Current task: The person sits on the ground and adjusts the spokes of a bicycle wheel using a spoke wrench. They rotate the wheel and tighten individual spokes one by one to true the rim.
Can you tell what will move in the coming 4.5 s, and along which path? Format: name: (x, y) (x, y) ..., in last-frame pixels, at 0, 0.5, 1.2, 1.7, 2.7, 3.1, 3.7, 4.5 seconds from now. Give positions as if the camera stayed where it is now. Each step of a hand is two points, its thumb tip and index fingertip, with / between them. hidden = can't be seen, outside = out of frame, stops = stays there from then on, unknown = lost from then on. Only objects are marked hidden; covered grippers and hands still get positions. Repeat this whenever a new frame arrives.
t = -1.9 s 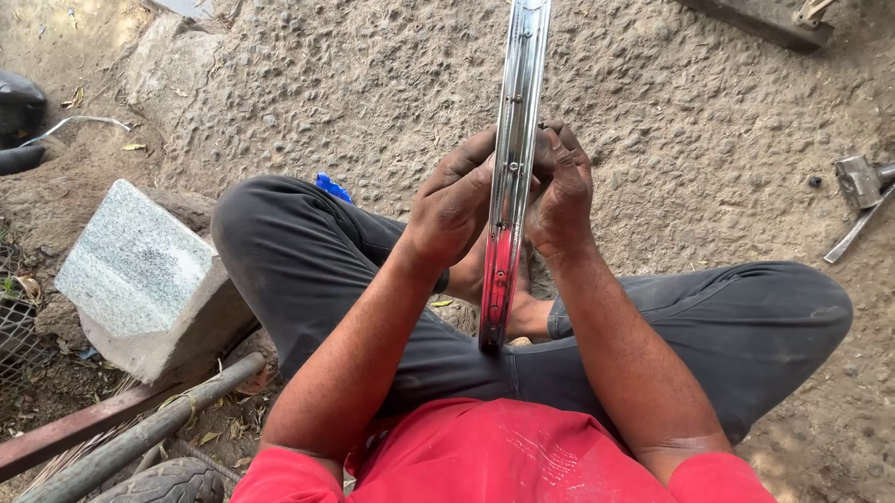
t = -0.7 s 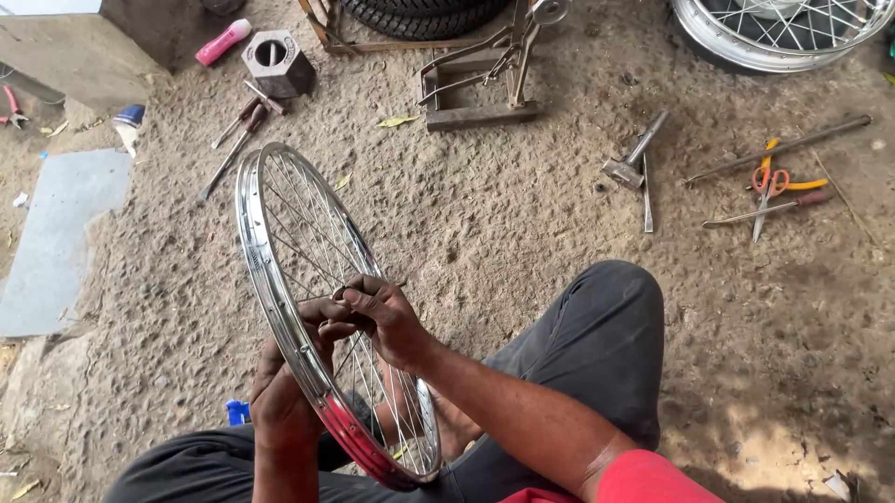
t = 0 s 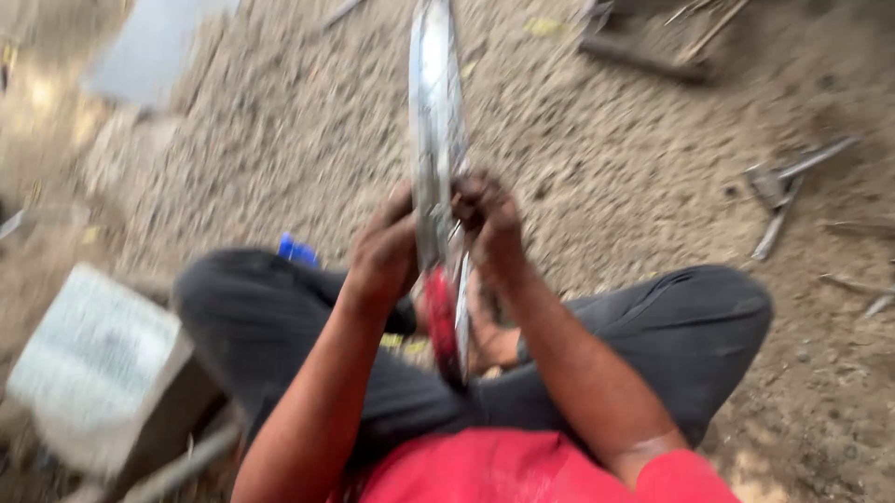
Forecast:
chrome spoked bicycle wheel: (441, 196) (435, 205) (409, 202) (383, 193) (424, 182) (425, 183) (420, 180) (424, 175)
small metal spoke wrench: (459, 180) (459, 203) hidden hidden hidden hidden hidden hidden
left hand: (429, 212)/(453, 177) (418, 216)/(445, 184) (398, 260)/(404, 254) (358, 217)/(342, 185) (416, 208)/(395, 177) (409, 199)/(388, 171) (409, 196)/(385, 166) (422, 207)/(382, 168)
right hand: (473, 159)/(465, 168) (485, 162)/(452, 170) (446, 171)/(433, 175) (416, 206)/(406, 194) (432, 212)/(415, 176) (448, 192)/(436, 162) (449, 190)/(441, 179) (469, 184)/(459, 174)

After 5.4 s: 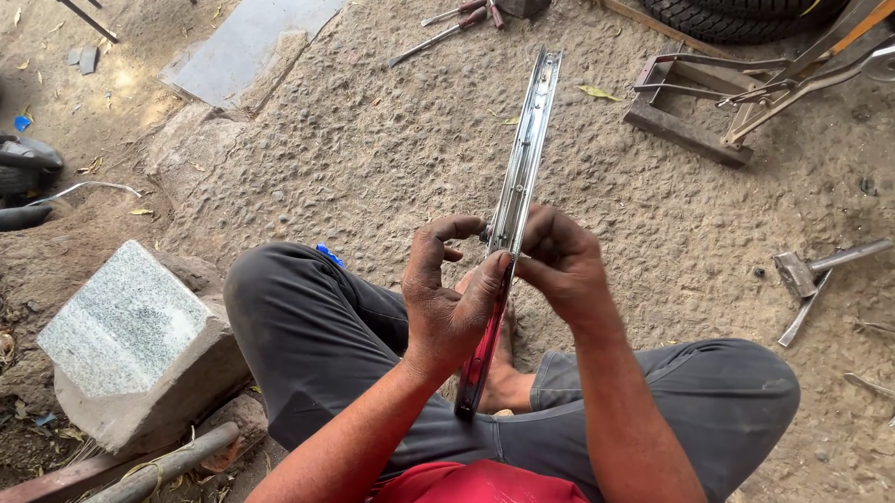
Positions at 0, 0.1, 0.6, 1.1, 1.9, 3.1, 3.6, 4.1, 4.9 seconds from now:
left hand: (505, 259)/(477, 223) (510, 262)/(481, 226) (513, 262)/(481, 225) (507, 264)/(476, 226) (517, 267)/(487, 228) (487, 236)/(492, 236) (497, 238)/(480, 214) (509, 244)/(488, 208) (502, 251)/(480, 219)
right hand: (505, 257)/(517, 245) (501, 238)/(523, 223) (516, 264)/(515, 229) (512, 260)/(521, 220) (529, 258)/(513, 230) (523, 242)/(542, 211) (524, 235)/(505, 208) (524, 246)/(516, 213) (509, 249)/(518, 244)

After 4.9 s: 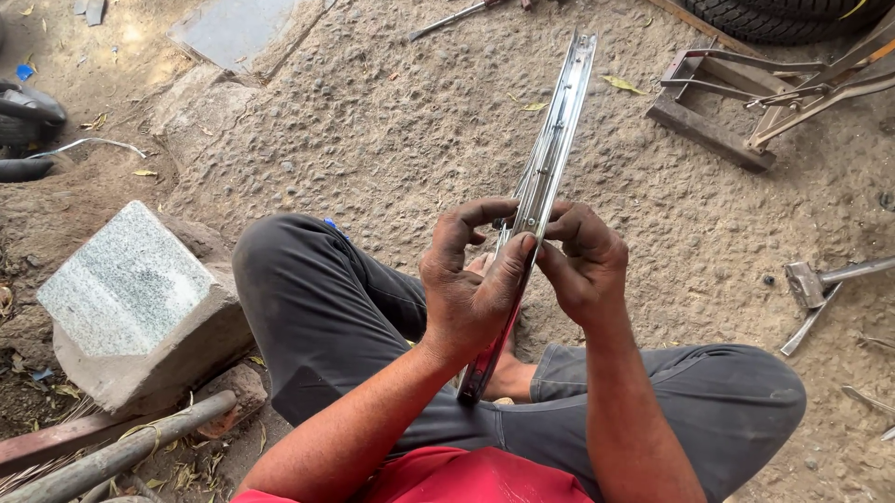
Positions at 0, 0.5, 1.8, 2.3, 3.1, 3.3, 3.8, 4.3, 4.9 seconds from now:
chrome spoked bicycle wheel: (530, 218) (526, 223) (526, 213) (532, 218) (548, 219) (548, 217) (549, 213) (536, 212) (543, 216)
left hand: (528, 243)/(507, 208) (516, 266)/(504, 234) (521, 250)/(499, 210) (527, 256)/(504, 222) (543, 277)/(534, 252) (542, 275)/(538, 251) (537, 271)/(531, 245) (515, 209)/(519, 176) (534, 197)/(539, 183)
right hand: (532, 242)/(542, 237) (521, 236)/(539, 237) (518, 260)/(512, 214) (508, 236)/(538, 244) (578, 224)/(586, 204) (571, 221)/(578, 203) (570, 216)/(573, 205) (560, 208)/(562, 193) (558, 194)/(577, 192)

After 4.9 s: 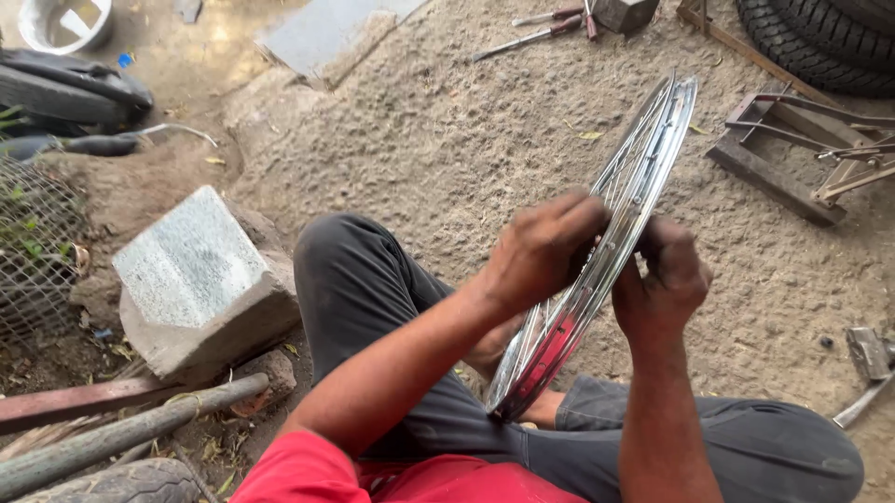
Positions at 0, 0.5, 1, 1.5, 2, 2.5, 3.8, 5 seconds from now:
chrome spoked bicycle wheel: (601, 249) (606, 246) (598, 241) (611, 242) (619, 250) (607, 248) (595, 239) (578, 258)
left hand: (594, 229)/(603, 216) (578, 293)/(585, 275) (621, 226)/(611, 247) (626, 242)/(618, 205) (642, 257)/(630, 218) (620, 256)/(617, 202) (599, 247)/(584, 215) (579, 270)/(574, 277)
right hand: (619, 228)/(639, 229) (609, 255)/(622, 254) (615, 244)/(624, 239) (638, 226)/(616, 208) (632, 225)/(650, 237) (616, 250)/(621, 260) (608, 255)/(597, 229) (654, 252)/(666, 249)

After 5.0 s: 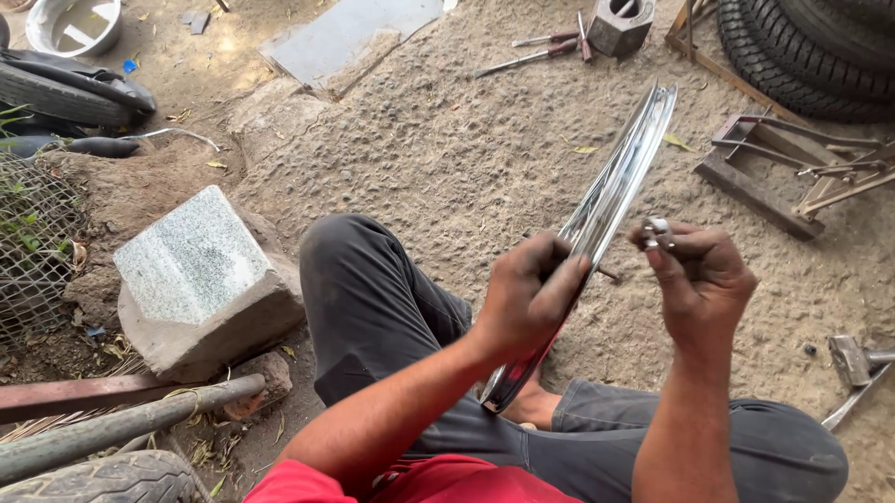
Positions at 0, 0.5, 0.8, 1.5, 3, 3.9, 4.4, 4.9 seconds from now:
chrome spoked bicycle wheel: (583, 249) (588, 242) (591, 239) (580, 238) (573, 239) (577, 242) (587, 227) (584, 230)
left hand: (584, 260)/(579, 267) (591, 243)/(577, 215) (594, 247)/(574, 208) (578, 259)/(559, 228) (564, 272)/(555, 227) (568, 279)/(554, 247) (570, 270)/(556, 236) (575, 276)/(561, 242)
right hand: (653, 245)/(665, 242) (610, 250)/(601, 227) (586, 263)/(595, 234) (581, 264)/(588, 258) (565, 264)/(570, 247) (581, 266)/(595, 227) (587, 258)/(590, 222) (605, 240)/(602, 236)

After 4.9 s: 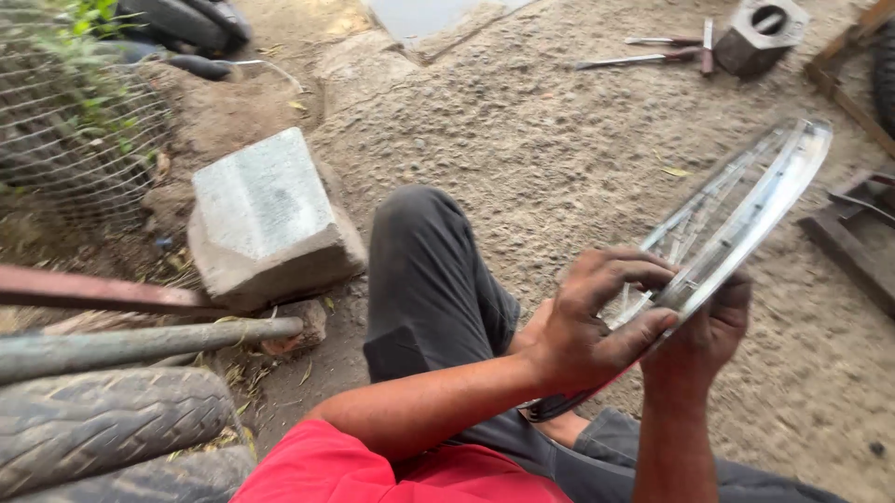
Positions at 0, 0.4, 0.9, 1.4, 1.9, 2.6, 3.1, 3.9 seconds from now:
right hand: (700, 286)/(697, 281) (701, 290)/(683, 272) (693, 303)/(691, 261) (686, 288)/(676, 275) (670, 304)/(676, 282) (668, 306)/(683, 272) (677, 325)/(677, 282) (673, 328)/(694, 277)

